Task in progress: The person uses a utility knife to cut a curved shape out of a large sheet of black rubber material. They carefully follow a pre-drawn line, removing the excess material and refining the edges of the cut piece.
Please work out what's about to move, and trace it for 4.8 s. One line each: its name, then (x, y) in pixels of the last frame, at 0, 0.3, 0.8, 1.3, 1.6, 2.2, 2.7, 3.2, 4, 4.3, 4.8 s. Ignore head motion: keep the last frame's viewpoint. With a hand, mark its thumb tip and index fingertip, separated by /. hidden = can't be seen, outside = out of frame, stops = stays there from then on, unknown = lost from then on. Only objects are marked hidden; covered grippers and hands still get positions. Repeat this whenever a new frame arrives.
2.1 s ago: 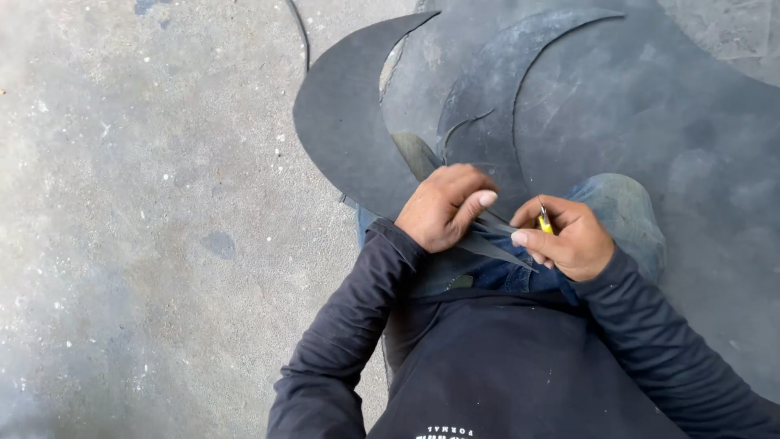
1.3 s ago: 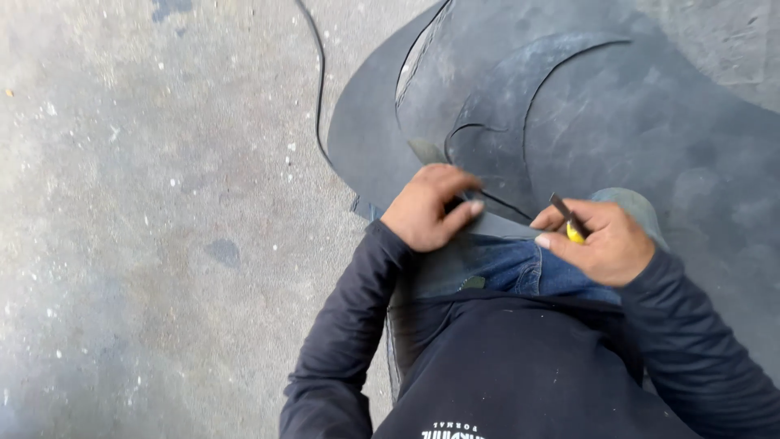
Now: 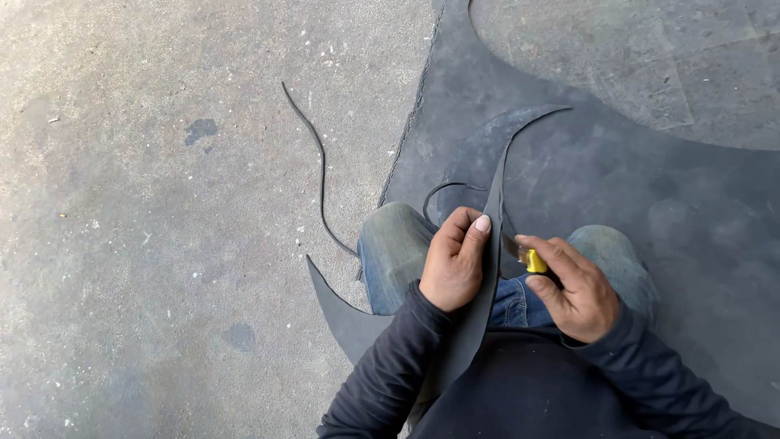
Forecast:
crescent-shaped black rubber piece: (433, 366) (433, 367) (422, 347) (423, 345) (420, 343) (421, 342) (421, 343) (417, 342) (421, 350) (422, 348) (419, 343)
left hand: (480, 221)/(491, 232) (494, 223)/(503, 234) (503, 224)/(513, 237) (499, 231)/(515, 248) (500, 234)/(513, 248) (503, 233)/(518, 255) (500, 235)/(516, 256) (499, 240)/(513, 262) (507, 224)/(517, 239) (509, 229)/(519, 244) (503, 232)/(517, 251)

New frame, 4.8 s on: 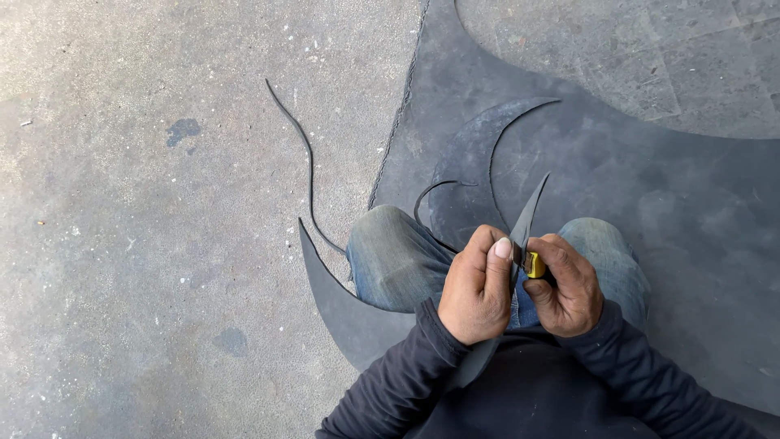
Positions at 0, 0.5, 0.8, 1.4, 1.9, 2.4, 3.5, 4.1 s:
left hand: (501, 239)/(516, 258) (509, 246)/(524, 260) (515, 222)/(524, 242) (514, 230)/(525, 245) (507, 232)/(523, 243) (517, 247)/(527, 259) (509, 241)/(521, 251) (514, 251)/(526, 263)
right hand: (529, 286)/(522, 241) (535, 283)/(525, 235) (537, 276)/(534, 228) (533, 275)/(529, 229) (531, 283)/(527, 238) (535, 279)/(525, 235) (535, 285)/(523, 238) (530, 288)/(520, 241)

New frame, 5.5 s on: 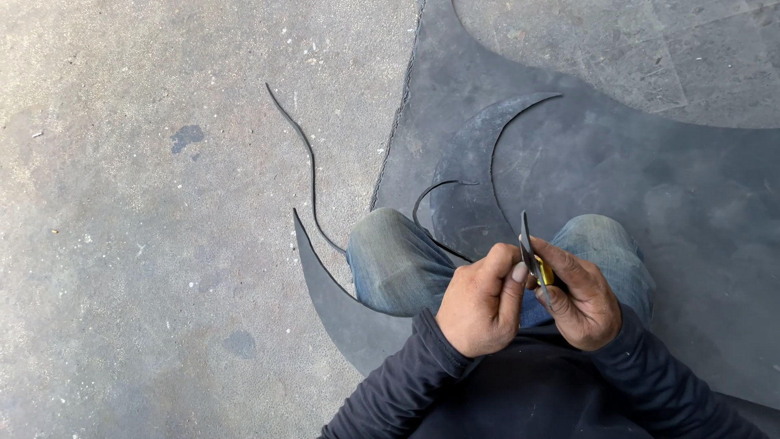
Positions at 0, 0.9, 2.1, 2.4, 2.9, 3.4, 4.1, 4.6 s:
left hand: (527, 264)/(530, 271) (555, 297)/(497, 266) (525, 276)/(513, 282) (531, 282)/(522, 283) (526, 288)/(519, 287) (545, 282)/(512, 267) (533, 273)/(521, 274) (528, 277)/(516, 279)
right hand: (544, 291)/(527, 243) (534, 285)/(527, 235) (530, 282)/(529, 234) (533, 277)/(527, 229) (533, 280)/(520, 227) (539, 286)/(532, 228) stops

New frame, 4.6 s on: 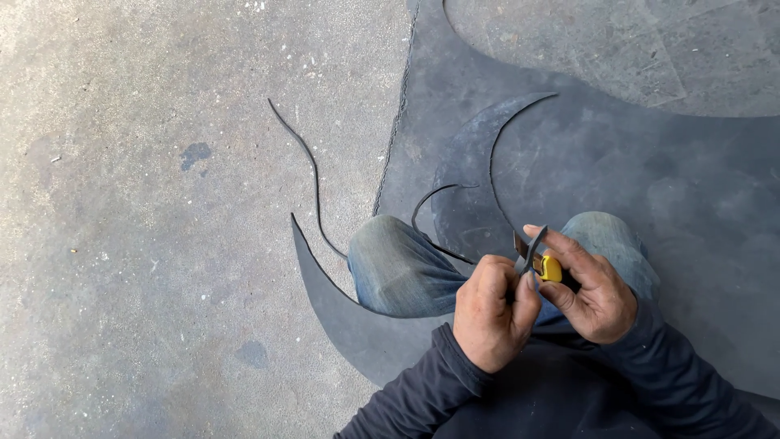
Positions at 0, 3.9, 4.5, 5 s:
crescent-shaped black rubber piece: (396, 349) (591, 254) outside outside
yellow utility knife: (550, 268) hidden (502, 296) (521, 309)
left hand: (531, 280)/(518, 283) (340, 154)/(363, 163) (446, 232)/(463, 252) (481, 259)/(488, 295)
right hand: (539, 286)/(532, 228) (759, 142)/(731, 136) (498, 313)/(489, 279) (517, 329)/(505, 293)

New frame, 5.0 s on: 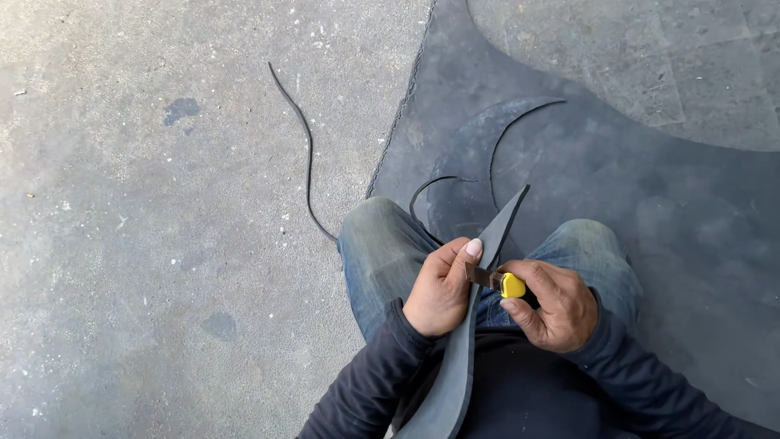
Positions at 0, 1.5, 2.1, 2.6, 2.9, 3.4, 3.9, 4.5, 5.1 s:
crescent-shaped black rubber piece: (439, 409) (446, 404) (449, 404) (442, 402) (444, 400) (446, 392) (452, 394) stops
yellow utility knife: (512, 285) (521, 281) (521, 279) (527, 278) (524, 274) (531, 268) (536, 268) (536, 266) (525, 262)
left hand: (480, 237)/(482, 270) (481, 250)/(485, 282) (481, 255)/(485, 286) (478, 253)/(482, 284) (475, 255)/(480, 286) (490, 248)/(501, 254) (491, 226)/(498, 257) (485, 230)/(497, 259) (492, 232)/(503, 256)
right hand: (507, 302)/(498, 270) (513, 294)/(507, 265) (514, 293)/(507, 264) (518, 291)/(512, 262) (517, 289)/(510, 257) (523, 280)/(517, 243) (529, 279)/(518, 241) (528, 278)/(518, 241) (519, 275)/(510, 239)

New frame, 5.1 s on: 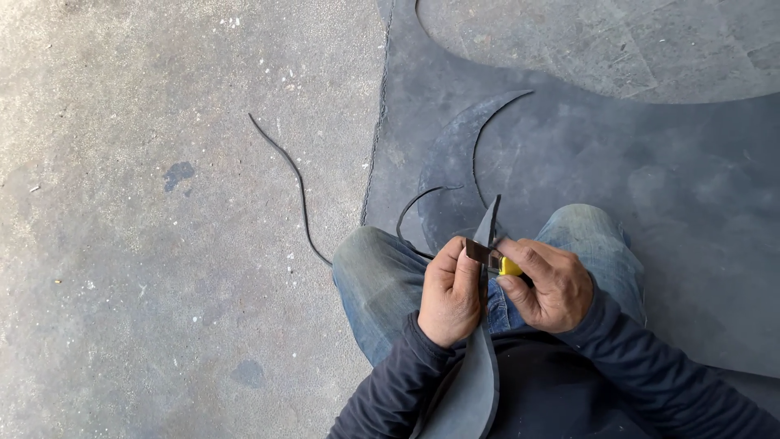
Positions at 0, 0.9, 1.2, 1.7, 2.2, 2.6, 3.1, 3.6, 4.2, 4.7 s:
crescent-shaped black rubber piece: (463, 409) (457, 276) (611, 255) (642, 338) (565, 323) (544, 304) (526, 356) outside (732, 377) (749, 346)
yellow utility knife: (508, 266) (553, 226) (632, 295) outside (732, 368) (663, 392) (588, 436) outside outside (726, 390)
left hand: (472, 240)/(489, 262) (360, 187)/(358, 186) (373, 147)/(375, 136) (478, 223)/(477, 196) (457, 213)/(477, 216) (497, 210)/(509, 205) (532, 268)/(535, 265) (638, 366)/(641, 358) outside outside
right hand: (503, 280)/(490, 244) (543, 215)/(535, 223) (711, 234)/(679, 221) outside (721, 352)/(719, 345) (653, 382)/(652, 383) (589, 423)/(583, 428) outside (744, 436)/outside (732, 379)/(732, 391)

